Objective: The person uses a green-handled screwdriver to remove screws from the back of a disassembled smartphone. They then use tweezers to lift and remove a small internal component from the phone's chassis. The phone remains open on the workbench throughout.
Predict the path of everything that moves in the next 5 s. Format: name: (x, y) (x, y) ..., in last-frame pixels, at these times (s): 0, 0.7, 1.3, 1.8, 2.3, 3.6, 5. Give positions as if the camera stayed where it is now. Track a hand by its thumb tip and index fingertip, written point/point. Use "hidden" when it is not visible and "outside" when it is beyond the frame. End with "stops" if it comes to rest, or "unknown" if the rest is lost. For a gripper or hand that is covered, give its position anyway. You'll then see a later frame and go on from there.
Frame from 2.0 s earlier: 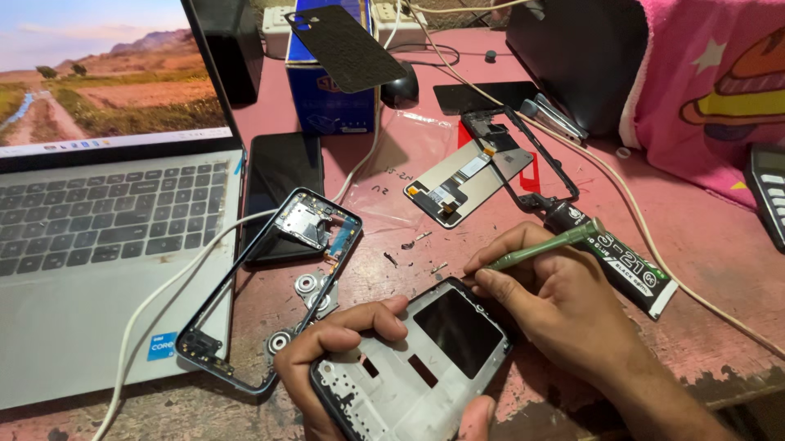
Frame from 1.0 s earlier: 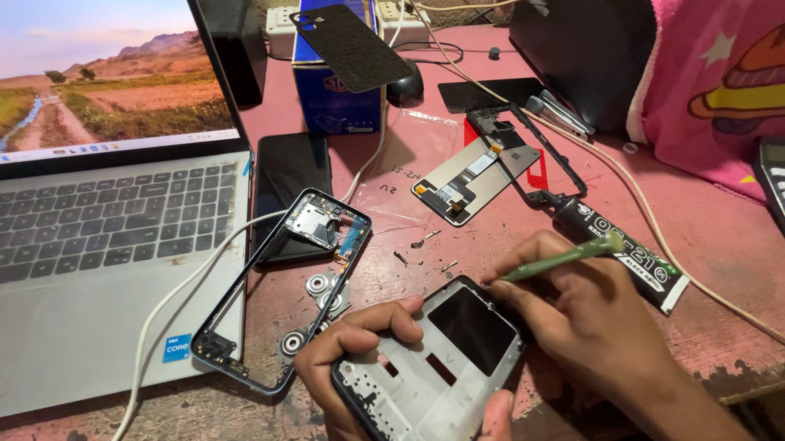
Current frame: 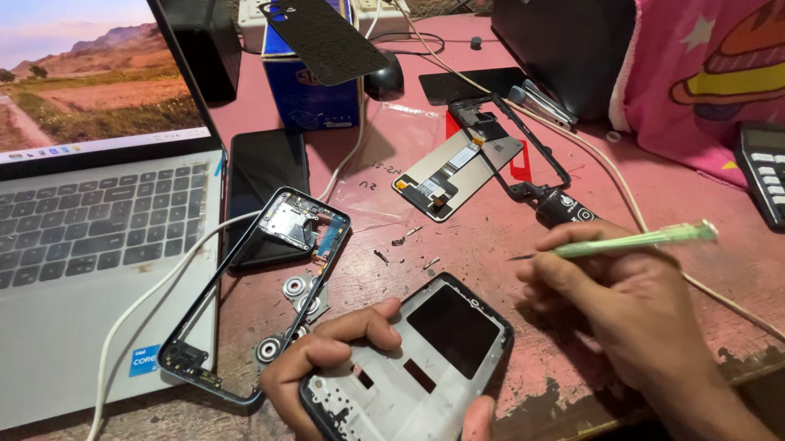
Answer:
phone chassis with silver plate and black patch: (410, 364) (410, 348) (402, 348) (404, 351) (406, 354) (410, 354) (423, 360)
green-handled screwdriver: (619, 244) (598, 358) (559, 330) (539, 325) (535, 320) (556, 313) (553, 316)
left hand: (475, 376)/(355, 345) (468, 376)/(355, 317) (443, 382)/(347, 307) (447, 386)/(354, 307) (450, 386)/(351, 306) (444, 387)/(352, 308) (442, 392)/(365, 302)
right hand: (546, 260)/(536, 251) (526, 323)/(551, 317) (497, 282)/(529, 280) (517, 292)/(514, 281) (493, 275)/(507, 271) (494, 276)/(523, 277) (475, 295)/(515, 285)

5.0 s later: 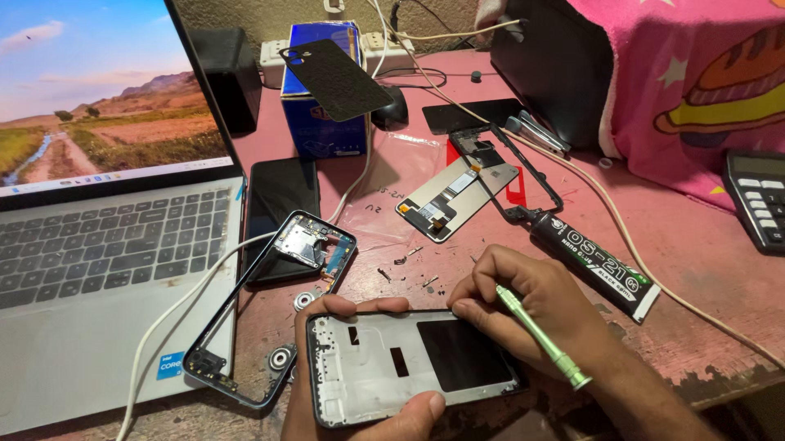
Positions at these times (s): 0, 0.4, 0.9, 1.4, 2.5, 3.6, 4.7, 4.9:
phone chassis with silver plate and black patch: (411, 365) (406, 367) (410, 373) (409, 373) (409, 370) (408, 377) stops
green-handled screwdriver: (532, 328) (540, 306) (536, 334) (589, 313) (553, 289) (544, 273) (549, 279) (544, 286)
left hand: (427, 395)/(361, 312) (431, 400)/(353, 316) (452, 412)/(360, 331) (443, 404)/(360, 329) (452, 399)/(359, 325) (461, 420)/(366, 342) stops
right hand: (463, 308)/(498, 299) (506, 289)/(515, 283) (484, 302)/(518, 292) (532, 298)/(531, 291) (496, 306)/(493, 293) (496, 303)/(497, 296) (492, 306)/(492, 293) (489, 311)/(494, 299)

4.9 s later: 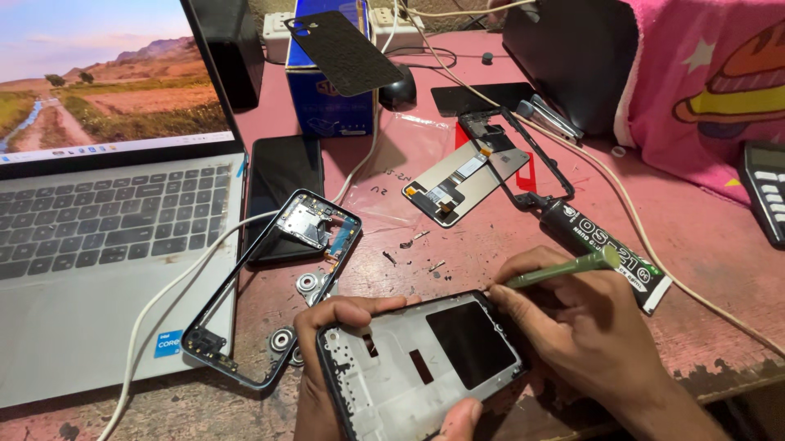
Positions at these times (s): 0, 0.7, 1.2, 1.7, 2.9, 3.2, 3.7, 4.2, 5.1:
green-handled screwdriver: (556, 271) (579, 293) (575, 285) (600, 314) (612, 328) (589, 330) (612, 335) (620, 348) (602, 320)
left hand: (472, 397)/(372, 319) (476, 401)/(378, 326) (470, 399)/(374, 328) (459, 392)/(368, 325) (466, 394)/(371, 325) (471, 395)/(368, 330) (469, 391)/(372, 322) (410, 351)/(371, 322) (383, 354)/(353, 331)
right hand: (498, 296)/(503, 283) (507, 309)/(507, 298) (509, 312)/(509, 301) (535, 339)/(539, 326) (540, 350)/(544, 338) (534, 355)/(537, 338) (533, 344)/(536, 329) (551, 353)/(551, 342) (539, 342)/(539, 335)

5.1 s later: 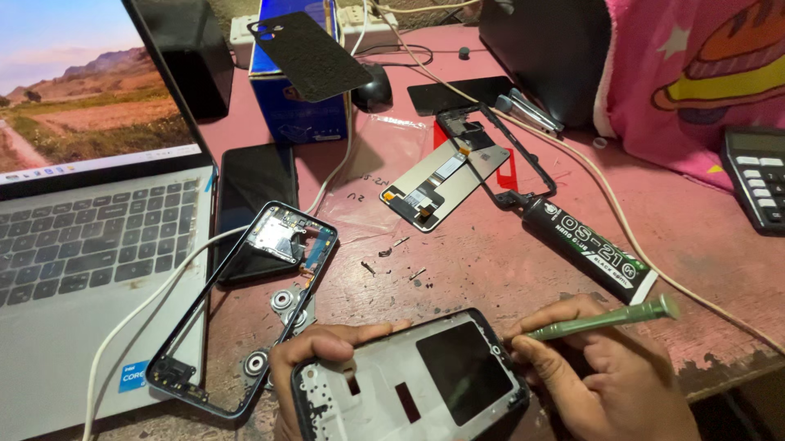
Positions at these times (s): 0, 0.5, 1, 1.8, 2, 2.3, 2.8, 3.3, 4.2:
phone chassis with silver plate and black patch: (408, 388) (409, 384) (435, 367) (429, 360) (427, 367) (436, 369) (422, 362) (429, 360) (439, 367)
green-handled screwdriver: (594, 322) (619, 340) (620, 348) (632, 354) (623, 353) (563, 365) (597, 345) (613, 350) (594, 346)
left hand: (367, 370)/(335, 346) (358, 384)/(347, 352) (346, 375)/(354, 355) (271, 360)/(310, 375) (365, 348)/(383, 334) (381, 361)/(392, 335) (289, 375)/(314, 373) (327, 387)/(351, 385) (380, 401)/(386, 381)
right hand: (530, 347)/(530, 339) (566, 324)/(551, 319) (569, 357)/(571, 341) (549, 339)/(576, 328) (537, 359)/(586, 339) (523, 343)/(549, 355) (551, 316)/(565, 304) (527, 349)/(572, 321) (516, 329)/(560, 320)

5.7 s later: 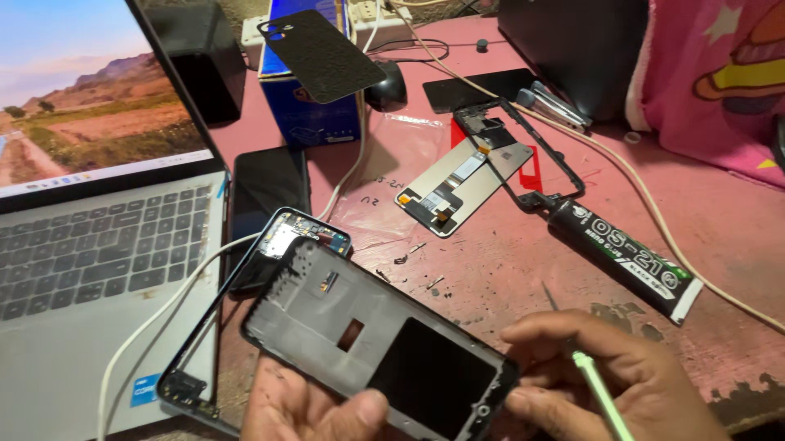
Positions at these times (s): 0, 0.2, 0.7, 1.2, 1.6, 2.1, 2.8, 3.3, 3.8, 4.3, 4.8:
phone chassis with silver plate and black patch: (378, 344) (382, 335) (392, 326) (392, 321) (388, 322) (389, 323) (375, 319) (371, 316) (372, 315) (382, 311) (373, 315)
green-handled screwdriver: (592, 377) (577, 377) (583, 380) (584, 381) (582, 385) (581, 386) (540, 401) (503, 425) (482, 434) (505, 432) (531, 429)
left hand: (372, 408)/(325, 306) (423, 411)/(325, 298) (431, 416)/(342, 291) (435, 421)/(348, 291) (436, 423)/(350, 289) (438, 428)/(345, 293) (408, 405)/(337, 300) (409, 400)/(346, 307) (406, 407)/(345, 312) (415, 405)/(362, 320) (410, 404)/(346, 308)
right hand: (520, 401)/(515, 346) (509, 401)/(500, 352) (519, 402)/(513, 361) (522, 406)/(513, 364) (521, 411)/(512, 367) (527, 415)/(520, 372) outside/(482, 410) outside/(470, 426) outside outside/(464, 423) (494, 433)/(483, 400)

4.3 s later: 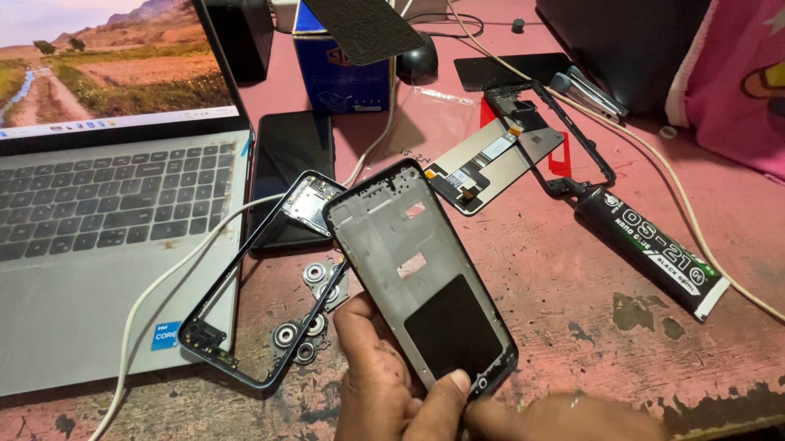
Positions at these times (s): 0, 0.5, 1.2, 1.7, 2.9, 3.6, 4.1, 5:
phone chassis with silver plate and black patch: (420, 281) (412, 283) (420, 290) (423, 291) (390, 370) (443, 398) (451, 399) (449, 399)
green-handled screwdriver: (536, 410) (564, 410) (583, 398) (541, 410) (575, 364) (625, 397) (615, 400) (614, 401)
left hand: (449, 374)/(397, 288) (445, 372)/(385, 274) (445, 379)/(394, 274) (450, 377)/(396, 277) (424, 391)/(418, 327) (382, 383)/(419, 358) (389, 386)/(426, 359) (414, 401)/(431, 353)
right hand: outside/(490, 399) (524, 410)/(515, 378) (537, 392)/(532, 356) (539, 430)/(515, 377) (535, 358)/(518, 321) (533, 392)/(547, 375) (530, 392)/(544, 375) (532, 393)/(545, 381)

